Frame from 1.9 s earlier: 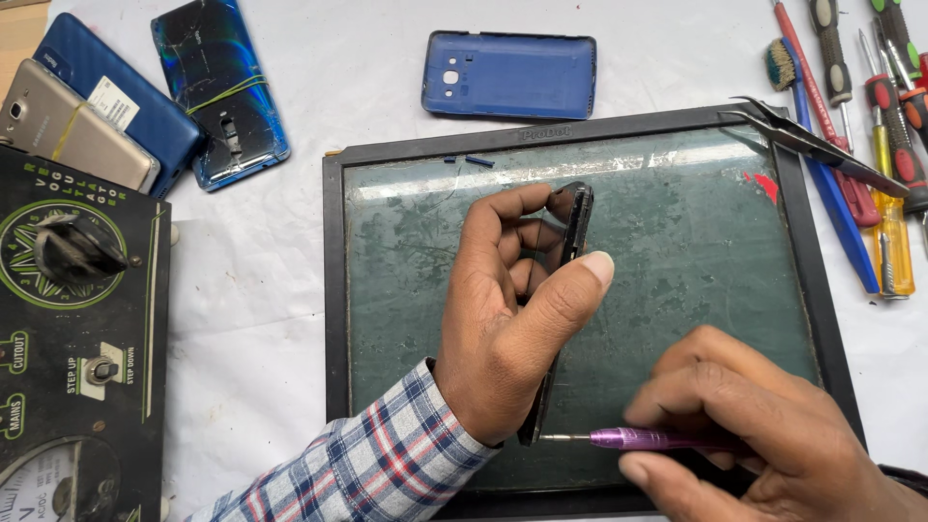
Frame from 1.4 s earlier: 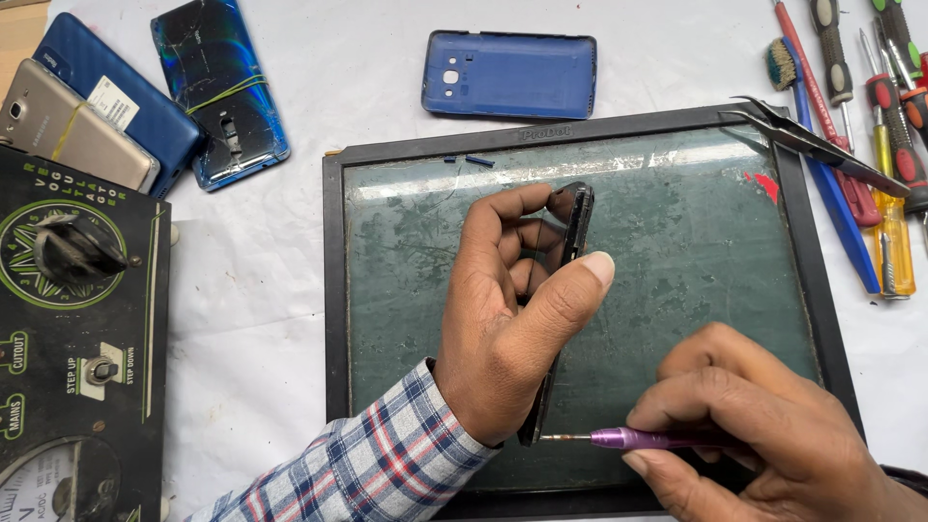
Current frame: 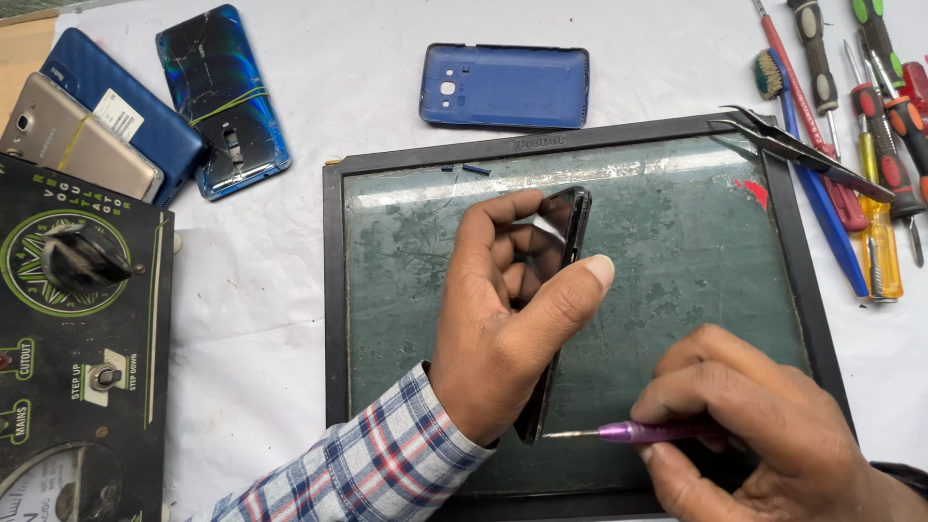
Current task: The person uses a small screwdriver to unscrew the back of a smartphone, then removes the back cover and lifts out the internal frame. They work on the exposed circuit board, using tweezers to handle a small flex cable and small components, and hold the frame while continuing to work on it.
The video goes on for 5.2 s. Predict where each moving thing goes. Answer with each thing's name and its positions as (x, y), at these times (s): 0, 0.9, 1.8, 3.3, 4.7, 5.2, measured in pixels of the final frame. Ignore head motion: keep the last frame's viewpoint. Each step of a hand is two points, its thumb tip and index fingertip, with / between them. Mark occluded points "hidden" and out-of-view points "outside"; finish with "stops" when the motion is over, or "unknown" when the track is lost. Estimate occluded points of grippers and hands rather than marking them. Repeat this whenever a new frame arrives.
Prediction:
black smartphone without back cover: (555, 312) (422, 263) (379, 245) (391, 248) (385, 240) (385, 248)
small purple screwdriver: (645, 432) (518, 309) (490, 333) (491, 347) (485, 340) (481, 337)
left hand: (573, 272)/(529, 206) (434, 227)/(437, 188) (355, 183)/(422, 182) (383, 195)/(433, 163) (384, 198)/(421, 159) (385, 204)/(422, 165)
right hand: (658, 456)/(649, 420) (525, 326)/(506, 288) (493, 346)/(492, 321) (489, 354)/(495, 336) (503, 339)/(506, 332) (473, 354)/(482, 328)

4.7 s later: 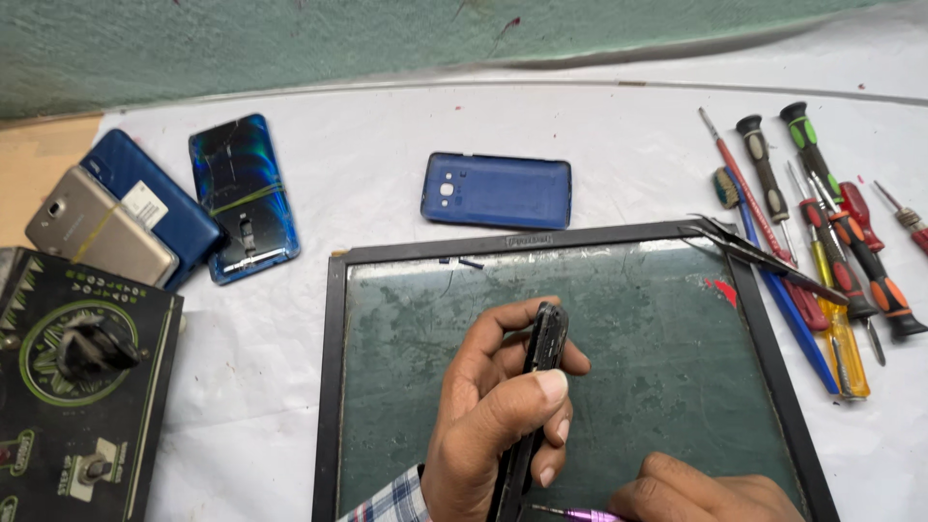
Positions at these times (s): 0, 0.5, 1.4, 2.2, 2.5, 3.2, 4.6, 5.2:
small purple screwdriver: (600, 516) outside outside outside outside stops
left hand: (545, 380)/(551, 309) (550, 390)/(555, 317) (527, 388)/(535, 319) (531, 389)/(538, 320) (539, 391)/(544, 319) (542, 390)/(546, 316) (536, 386)/(542, 321) (536, 388)/(545, 324)
right hand: (625, 518)/(628, 506) outside/(622, 521) outside outside/(605, 517) outside/(613, 517) outside/(612, 504) outside/(612, 500) outside/(614, 511)

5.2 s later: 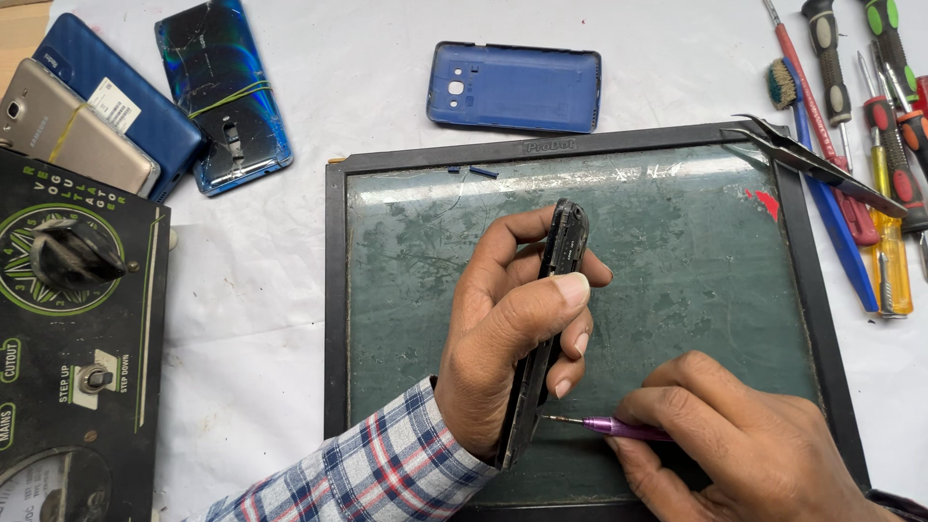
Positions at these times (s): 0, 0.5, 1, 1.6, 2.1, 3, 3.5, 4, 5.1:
black smartphone without back cover: (541, 334) (541, 334) (541, 335) (540, 336) (541, 335) (572, 334) (563, 318) (497, 292) (471, 225)
small purple screwdriver: (631, 429) (627, 429) (613, 427) (627, 427) (625, 428) (639, 423) (638, 416) (637, 402) (611, 325)
left hand: (561, 284)/(568, 224) (562, 284)/(569, 224) (562, 284)/(569, 224) (562, 284)/(569, 224) (560, 285)/(567, 224) (628, 298)/(558, 209) (628, 305)/(542, 194) (502, 226)/(504, 183) (399, 150)/(505, 159)
right hand: (621, 446)/(629, 413) (624, 446)/(624, 413) (621, 441)/(617, 410) (617, 445)/(618, 403) (618, 449)/(623, 411) (626, 443)/(636, 409) (625, 431)/(631, 399) (633, 425)/(633, 389) (592, 341)/(605, 320)

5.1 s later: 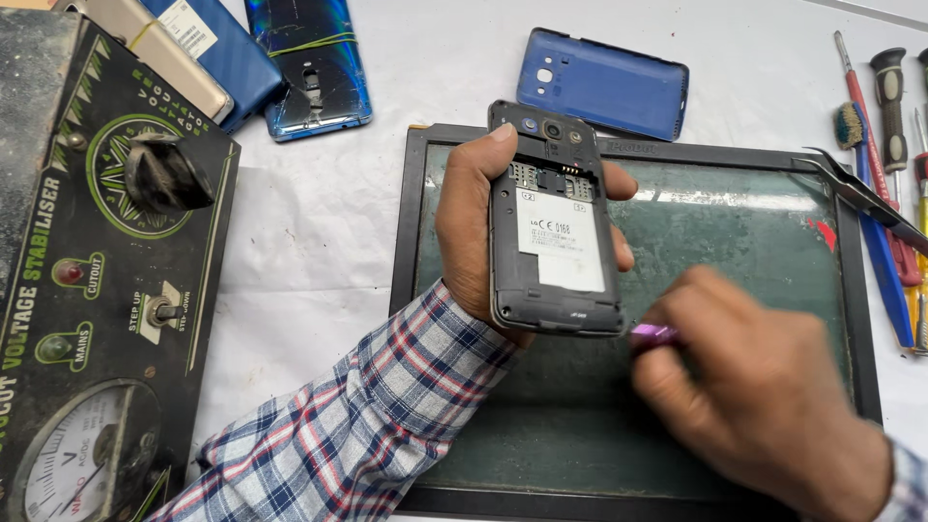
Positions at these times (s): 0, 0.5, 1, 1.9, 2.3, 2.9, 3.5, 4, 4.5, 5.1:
black smartphone without back cover: (552, 219) (542, 230) (547, 237) (565, 242) (572, 248) (583, 254) (602, 271) stops
small purple screwdriver: (660, 335) (652, 329) (706, 255) (765, 212) (740, 265) (747, 301) (795, 286) (805, 269) (803, 271) (807, 277)
left hand: (495, 132)/(597, 157) (488, 141)/(584, 162) (504, 146)/(598, 158) (532, 158)/(623, 136) (552, 166)/(631, 150) (557, 182)/(639, 154) (581, 225)/(664, 178) (585, 230)/(660, 175) (596, 254)/(662, 178) (608, 281)/(662, 181)
right hand: (638, 348)/(655, 329) (647, 346)/(644, 317) (690, 267)/(712, 247) (729, 217)/(762, 190) (717, 266)/(719, 238) (731, 302)/(721, 281) (763, 273)/(761, 253) (761, 269)/(781, 252) (764, 273)/(778, 257) (765, 290)/(790, 263)

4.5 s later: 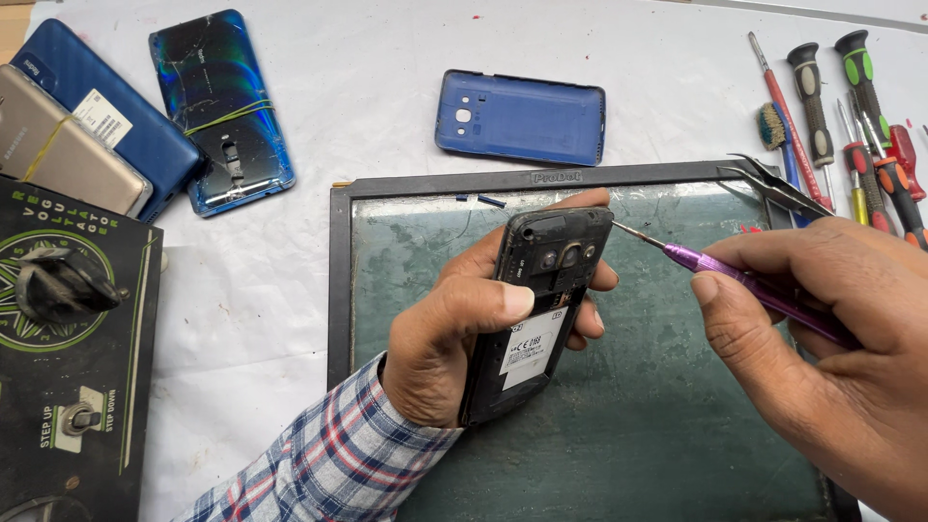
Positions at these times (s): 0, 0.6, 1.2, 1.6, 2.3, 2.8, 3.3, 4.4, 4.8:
black smartphone without back cover: (534, 315) (537, 313) (536, 322) (587, 348) (603, 314) (596, 278) (588, 269) (542, 288) (566, 280)
small purple screwdriver: (742, 284) (746, 290) (758, 289) (750, 282) (673, 238) (696, 218) (694, 218) (709, 207) (709, 209)
left hand: (511, 303)/(590, 204) (526, 329)/(589, 207) (540, 331)/(595, 214) (621, 332)/(605, 238) (549, 327)/(582, 257) (504, 279)/(558, 221) (509, 255)/(536, 218) (522, 248)/(585, 253) (557, 243)/(550, 208)
right hand: (703, 291)/(718, 270) (707, 307)/(730, 276) (730, 315)/(754, 278) (701, 297)/(712, 276) (686, 249)/(670, 250) (706, 229)/(665, 226) (687, 242)/(656, 231) (695, 208)/(714, 195) (705, 224)/(731, 217)

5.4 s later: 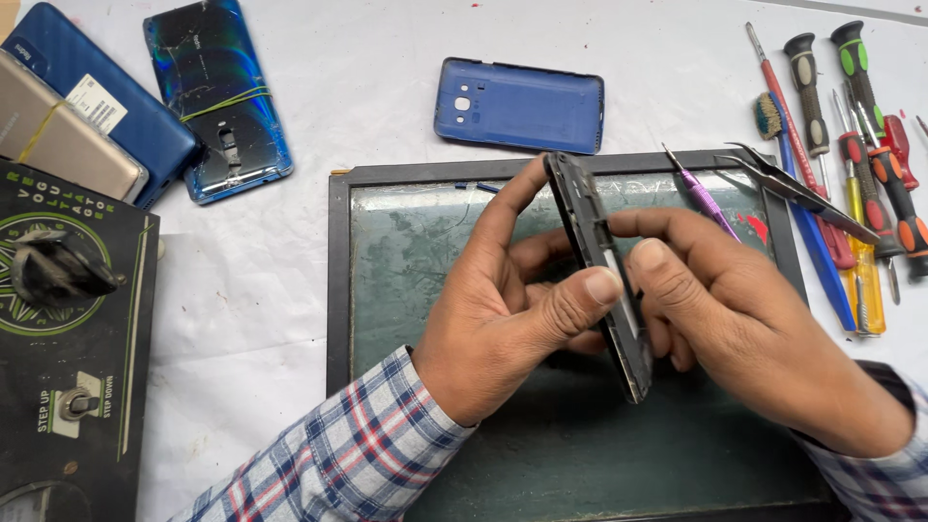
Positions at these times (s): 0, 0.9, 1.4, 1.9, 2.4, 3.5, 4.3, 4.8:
black smartphone without back cover: (599, 276) (647, 310) (641, 315) (634, 316) (628, 314) (634, 302) (655, 264) (693, 235)
left hand: (594, 281)/(540, 162) (556, 249)/(561, 204) (557, 252)/(558, 207) (559, 257)/(559, 210) (580, 282)/(566, 205) (613, 312)/(584, 181) (642, 367)/(616, 218) (627, 346)/(637, 262)
right hand: (645, 254)/(614, 239) (656, 246)/(622, 280) (648, 250)/(616, 280) (648, 255)/(614, 277) (648, 254)/(611, 270) (666, 251)/(622, 268) (703, 215)/(649, 229) (743, 206)/(699, 211)

